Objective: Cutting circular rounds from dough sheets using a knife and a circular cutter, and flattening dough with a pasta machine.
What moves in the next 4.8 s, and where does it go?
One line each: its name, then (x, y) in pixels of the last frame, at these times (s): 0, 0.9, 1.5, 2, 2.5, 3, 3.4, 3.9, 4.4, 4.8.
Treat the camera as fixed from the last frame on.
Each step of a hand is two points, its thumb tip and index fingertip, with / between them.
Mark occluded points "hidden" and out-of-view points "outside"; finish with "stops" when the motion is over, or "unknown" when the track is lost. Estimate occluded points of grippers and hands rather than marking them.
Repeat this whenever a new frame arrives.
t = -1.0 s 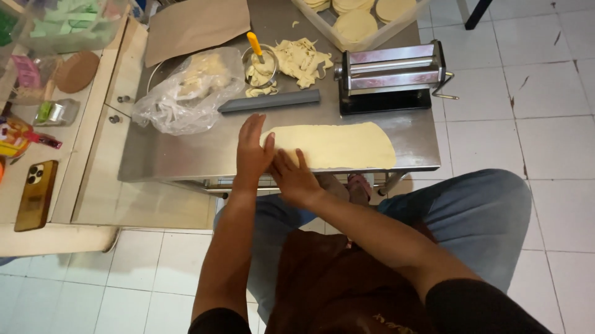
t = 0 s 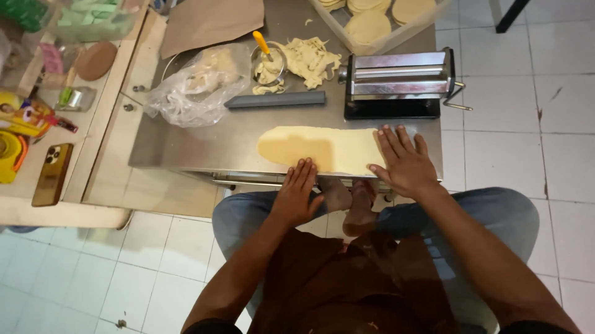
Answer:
round metal ring cutter: (268, 64) (269, 63) (259, 41) (376, 202) (365, 149) (366, 147) (364, 149) (364, 154) (362, 150) (362, 149)
left hand: (325, 199)/(316, 167) (276, 88)/(271, 75) (257, 80)/(262, 79) (354, 228)/(356, 217) (337, 168)/(338, 144) (354, 172)/(344, 126) (352, 174)/(344, 129) (323, 154)/(318, 133) (225, 132)/(212, 128) (235, 134)/(220, 128)
right hand: (370, 167)/(380, 135) (371, 169)/(383, 132) (373, 167)/(386, 138) (396, 225)/(399, 207) (401, 164)/(402, 144) (384, 169)/(392, 144) (385, 171)/(390, 152) (393, 158)/(403, 131) (360, 177)/(374, 161) (361, 176)/(380, 159)

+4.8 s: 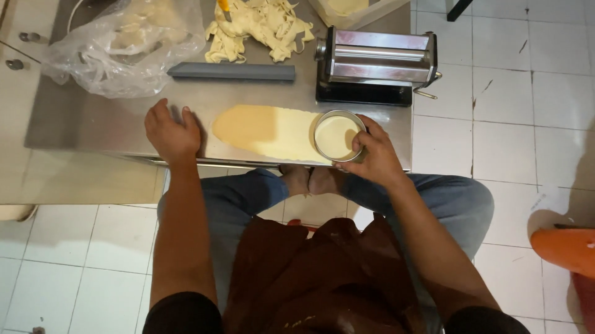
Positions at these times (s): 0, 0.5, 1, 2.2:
right hand: (337, 166)/(358, 149) (322, 149)/(334, 102) (313, 144)/(311, 118) (351, 119)/(350, 110)

